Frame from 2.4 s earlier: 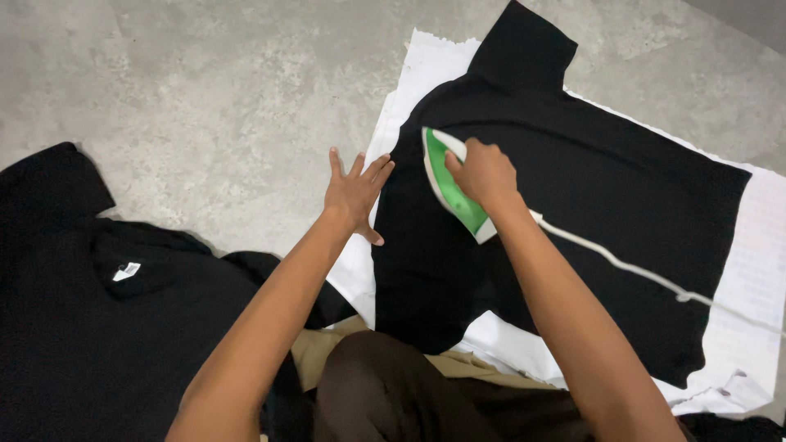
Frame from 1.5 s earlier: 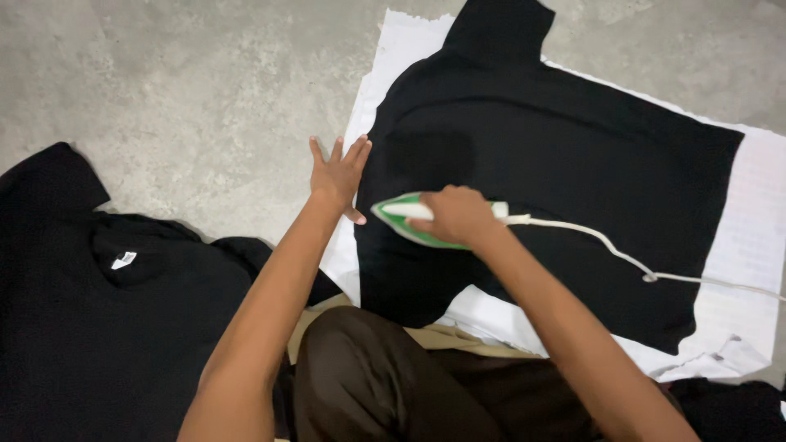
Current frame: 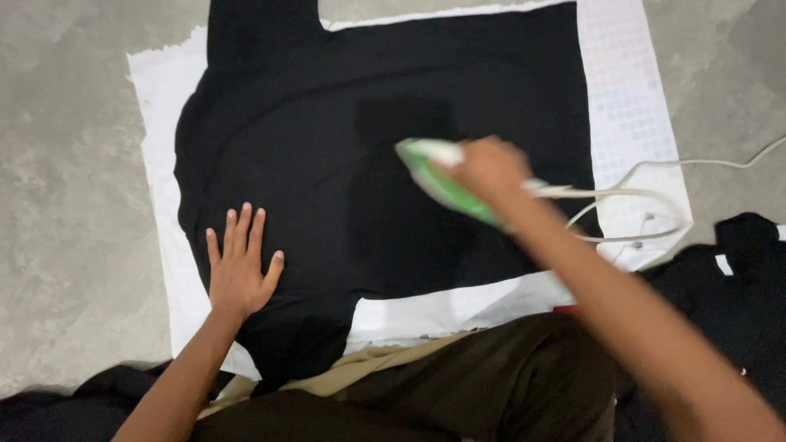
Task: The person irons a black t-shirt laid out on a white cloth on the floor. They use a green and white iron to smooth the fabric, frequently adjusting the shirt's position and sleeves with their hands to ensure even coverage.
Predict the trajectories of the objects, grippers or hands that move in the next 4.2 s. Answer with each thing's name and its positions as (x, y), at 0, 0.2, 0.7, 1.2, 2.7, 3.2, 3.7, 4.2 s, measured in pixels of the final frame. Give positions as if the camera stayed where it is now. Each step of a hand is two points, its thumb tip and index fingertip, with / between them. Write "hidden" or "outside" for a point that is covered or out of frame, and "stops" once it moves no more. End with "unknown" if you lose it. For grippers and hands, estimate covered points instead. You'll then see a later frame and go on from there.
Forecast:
green and white iron: (457, 182) (559, 161) (347, 152) (503, 122) (430, 191) (691, 203) (672, 69) (660, 80)
right hand: (448, 167)/(470, 166) (539, 139)/(565, 142) (299, 140)/(334, 133) (467, 101)/(502, 106) (403, 198)/(432, 188) (751, 181)/(740, 216) (675, 101)/(683, 88) (629, 135)/(663, 120)

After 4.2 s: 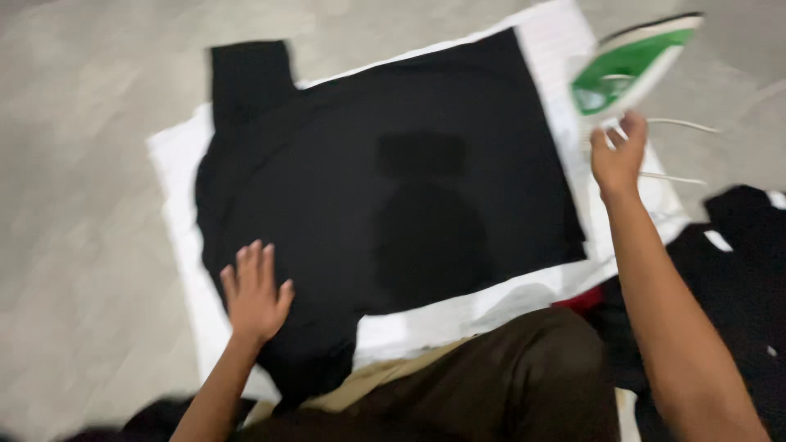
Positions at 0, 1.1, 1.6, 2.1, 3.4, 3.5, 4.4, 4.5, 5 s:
black t-shirt: (378, 194) (368, 181) (387, 293) (406, 300) (366, 205) (372, 227) (395, 254) (394, 253) (405, 252)
left hand: (289, 282)/(267, 248) (305, 315)/(267, 279) (289, 411)/(287, 423) (323, 358)/(302, 365) (204, 302)/(203, 303) (201, 334)/(193, 329) (280, 139)/(283, 136) (273, 137)/(278, 112) (227, 191)/(208, 188)
right hand: (596, 130)/(625, 112) (480, 251)/(476, 228) (481, 287)/(490, 294) (462, 310)/(475, 323) (576, 172)/(579, 175) (577, 192)/(580, 184) (509, 88)/(507, 70) (513, 102)/(511, 78) (546, 133)/(559, 130)

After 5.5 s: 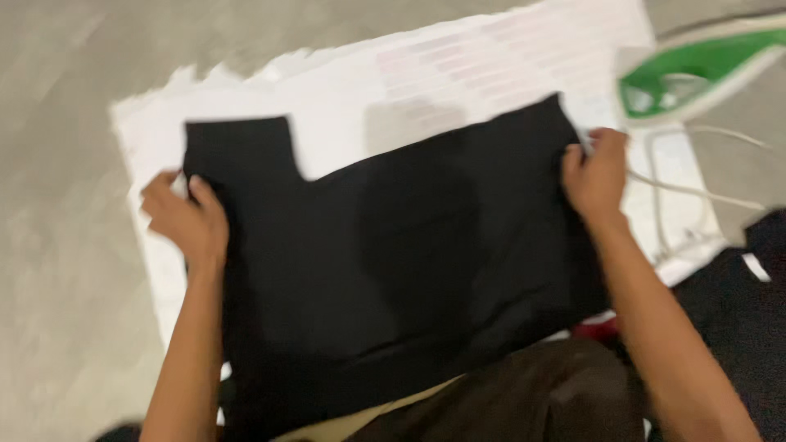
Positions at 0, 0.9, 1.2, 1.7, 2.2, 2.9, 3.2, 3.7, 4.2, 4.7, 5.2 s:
green and white iron: (694, 74) (685, 69) (635, 58) (282, 198) (256, 208) (265, 154) (256, 140) (247, 262) (252, 262) (346, 237) (342, 232)
left hand: (194, 184)/(175, 175) (613, 295)/(616, 263) (432, 271)/(444, 260) (237, 325)/(229, 293) (230, 329)/(228, 301) (226, 328)/(224, 301) (221, 330)/(220, 303) (224, 326)/(219, 309) (224, 323)/(215, 318) (225, 325)/(219, 326) (246, 291)/(210, 246)
right hand: (576, 146)/(592, 137) (657, 108)/(677, 102) (612, 81)/(631, 70) (253, 210)/(275, 182) (208, 209)/(237, 183) (210, 143)/(252, 120) (197, 123)/(243, 102) (205, 281)/(235, 244) (219, 283)/(241, 247) (316, 253)/(342, 221) (304, 246)/(336, 224)

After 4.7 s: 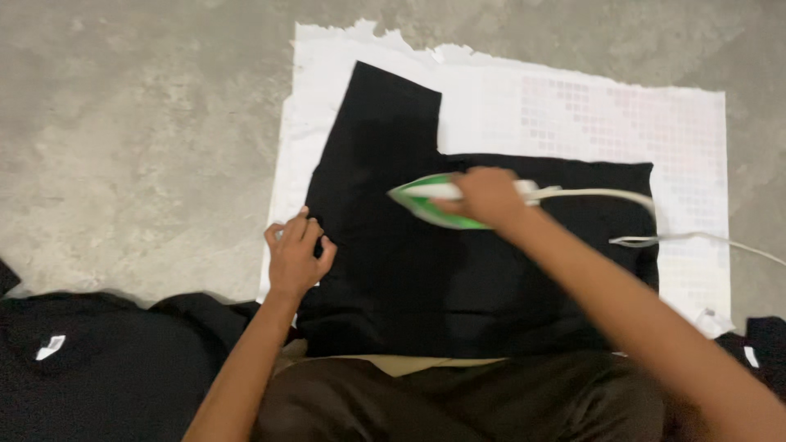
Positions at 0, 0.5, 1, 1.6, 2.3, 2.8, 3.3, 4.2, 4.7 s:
green and white iron: (457, 201) (459, 196) (618, 194) (564, 192) (417, 196) (371, 209) (389, 220) (444, 222) (497, 214)
left hand: (324, 238)/(320, 237) (362, 214)/(349, 164) (383, 237)/(347, 164) (383, 237)/(348, 161) (320, 171)/(321, 142) (295, 132)/(330, 162) (294, 153)/(305, 139) (365, 211)/(386, 180) (363, 214)/(361, 182)
right hand: (435, 204)/(457, 188) (429, 194)/(452, 188) (604, 182)/(625, 188) (539, 190)/(571, 192) (381, 200)/(412, 187) (335, 214)/(368, 200) (350, 232)/(372, 220) (410, 234)/(443, 222) (471, 212)/(503, 211)

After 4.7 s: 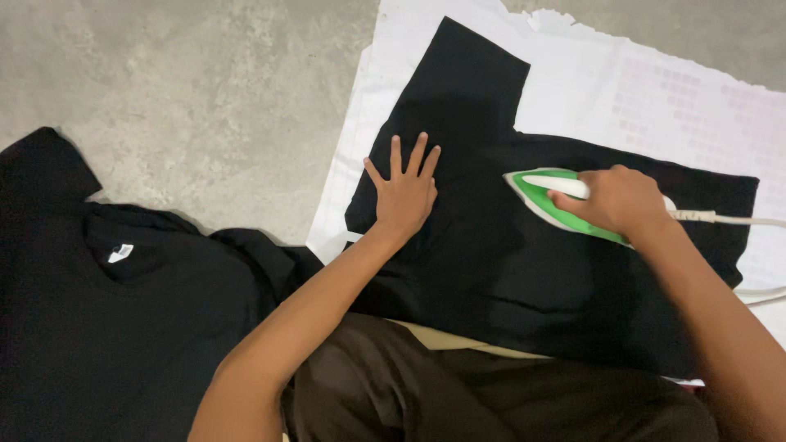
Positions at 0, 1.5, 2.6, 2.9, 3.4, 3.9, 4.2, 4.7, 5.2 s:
green and white iron: (577, 203) (635, 196) (468, 193) (452, 188) (662, 248) (554, 220) (486, 194) (447, 176) (450, 184)
left hand: (432, 180)/(438, 146) (445, 184)/(441, 145) (394, 222)/(411, 138) (389, 222)/(411, 135) (381, 218)/(405, 134) (373, 216)/(403, 131) (391, 219)/(414, 119) (369, 213)/(412, 114) (365, 211)/(405, 123)
right hand: (550, 195)/(583, 201) (599, 191)/(625, 185) (428, 186)/(467, 180) (409, 181)/(440, 171) (633, 246)/(663, 248) (513, 218)/(535, 213) (443, 173)/(467, 177) (402, 172)/(437, 167) (409, 189)/(440, 175)

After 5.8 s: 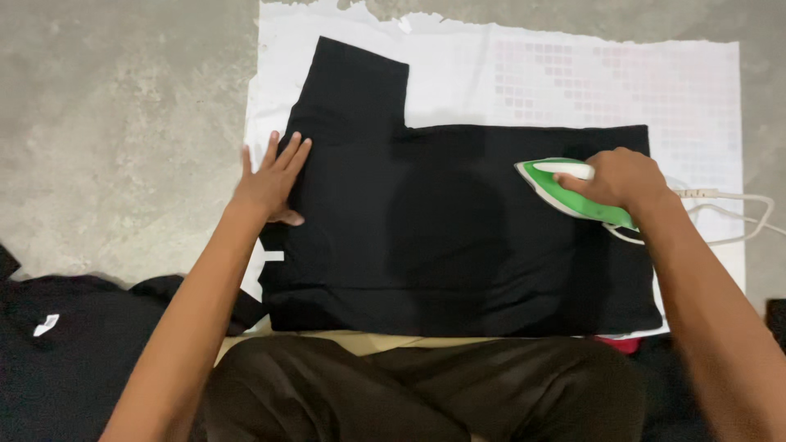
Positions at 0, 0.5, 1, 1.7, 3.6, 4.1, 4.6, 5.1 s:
green and white iron: (580, 190) (392, 180) (583, 186) (374, 178) (675, 208) (688, 220) (702, 233) (719, 227)
left hand: (299, 224)/(307, 142) (335, 231)/(309, 145) (335, 235)/(312, 149) (315, 224)/(293, 141) (303, 211)/(268, 159) (281, 196)/(267, 188) (283, 190)/(276, 191) (282, 194)/(271, 199)
right hand: (556, 177)/(591, 189) (345, 186)/(381, 172) (561, 185)/(597, 184) (324, 176)/(362, 169) (673, 177)/(687, 201) unknown

